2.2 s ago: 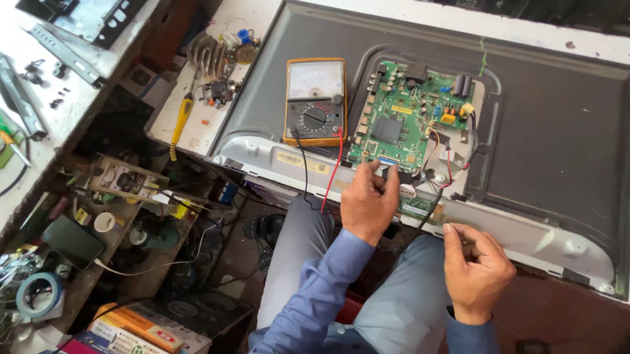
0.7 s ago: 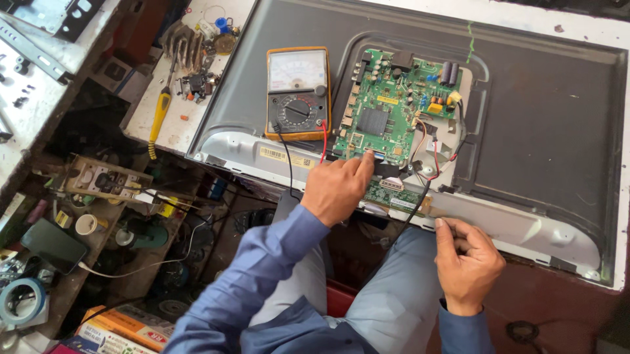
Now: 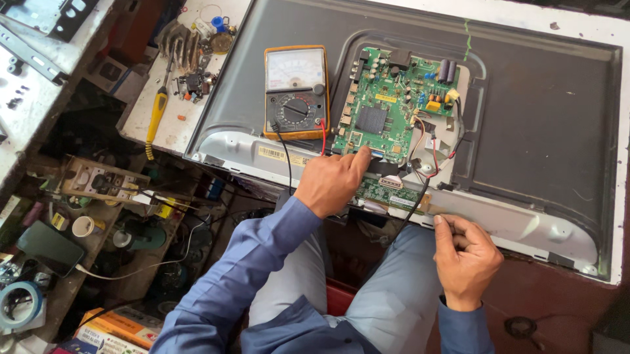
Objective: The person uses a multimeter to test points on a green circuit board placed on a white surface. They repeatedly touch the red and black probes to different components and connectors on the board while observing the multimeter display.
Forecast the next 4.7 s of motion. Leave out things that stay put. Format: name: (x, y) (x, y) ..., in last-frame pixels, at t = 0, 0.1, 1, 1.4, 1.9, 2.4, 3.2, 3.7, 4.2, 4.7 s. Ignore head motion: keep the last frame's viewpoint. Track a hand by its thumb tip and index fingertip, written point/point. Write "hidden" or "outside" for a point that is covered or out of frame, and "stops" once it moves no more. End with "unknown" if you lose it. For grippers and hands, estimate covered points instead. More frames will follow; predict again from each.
left hand: (354, 170)/(364, 146) (354, 167)/(360, 153) (356, 169)/(363, 156) (358, 172)/(365, 155) (360, 167)/(357, 163) (362, 168)/(364, 148) (361, 173)/(353, 172) stops
right hand: (439, 219)/(444, 218) (439, 219)/(443, 218) (439, 218)/(442, 218) (391, 167)/(397, 161) (378, 161)/(385, 156) (379, 161)/(383, 159) (389, 164)/(393, 158) (367, 166)/(365, 146) (386, 167)/(390, 158) (373, 168)/(374, 159)

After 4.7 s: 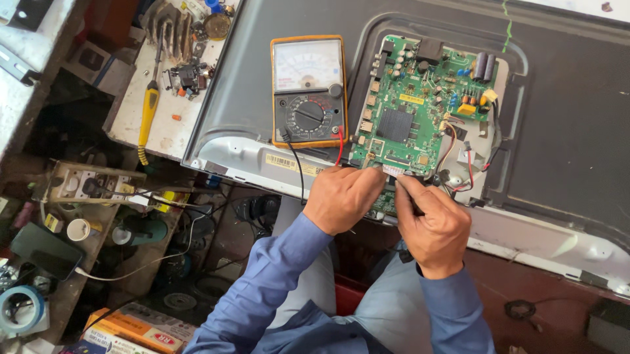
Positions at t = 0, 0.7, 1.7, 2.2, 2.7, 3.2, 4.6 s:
black ribbon cable with blue tip: (391, 179) (394, 180) (404, 184) (399, 188) stops
left hand: (382, 183)/(375, 181) (379, 187)/(387, 169) (385, 181)/(388, 159) (387, 178)/(392, 152) (297, 200)/(280, 192) (307, 218)/(308, 215) (345, 282)/(350, 265)
right hand: (400, 185)/(402, 175) (405, 184)/(407, 173) (421, 193)/(426, 186) (441, 197)/(446, 193) (435, 235)/(432, 238) (356, 265)/(362, 267) (353, 299)/(375, 281)

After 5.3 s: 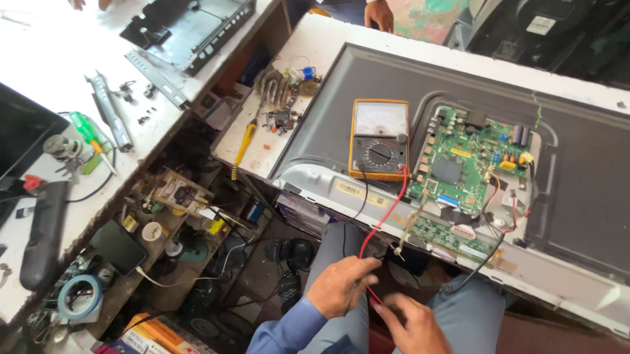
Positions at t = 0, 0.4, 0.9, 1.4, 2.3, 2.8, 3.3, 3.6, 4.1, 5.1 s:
red multimeter probe: hidden hidden (524, 259) (486, 231) (474, 230) (470, 227) (469, 228) (470, 225) (472, 223) (474, 221)
black multimeter probe: hidden (386, 268) (407, 207) (413, 192) (405, 190) (405, 187) stops
left hand: (372, 277)/(378, 259) (393, 270)/(401, 255) (409, 209)/(418, 196) (421, 191)/(422, 178) (409, 192)/(412, 182) (410, 188)/(414, 179) stops
right hand: (380, 308)/(385, 302) (504, 332)/(516, 332) (533, 281)/(540, 275) (508, 238)/(506, 231) (483, 228)/(483, 228) (477, 227)/(477, 226) (475, 224)/(475, 226) (477, 220)/(477, 225) (480, 218)/(480, 219) (480, 218)/(480, 218)

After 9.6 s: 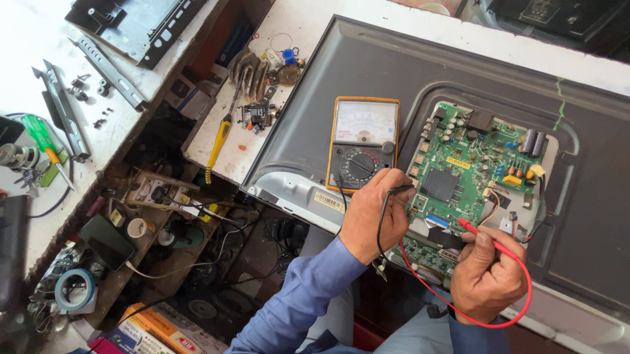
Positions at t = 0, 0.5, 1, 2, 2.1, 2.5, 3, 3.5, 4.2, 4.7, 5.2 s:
left hand: (397, 195)/(406, 186) (404, 192)/(407, 184) (413, 185)/(409, 182) (404, 284)/(416, 265) (419, 261)/(426, 238) (428, 241)/(433, 215) (426, 239)/(430, 217) (430, 234)/(431, 218) stops
right hand: (485, 229)/(484, 231) (487, 228)/(487, 227) (495, 230)/(490, 227) (434, 316)/(436, 302) (449, 286)/(456, 277) (449, 240)/(457, 227) (446, 240)/(452, 230) (447, 239)/(454, 230) (447, 225)/(448, 216) (447, 235)/(456, 226) (448, 236)/(453, 230)

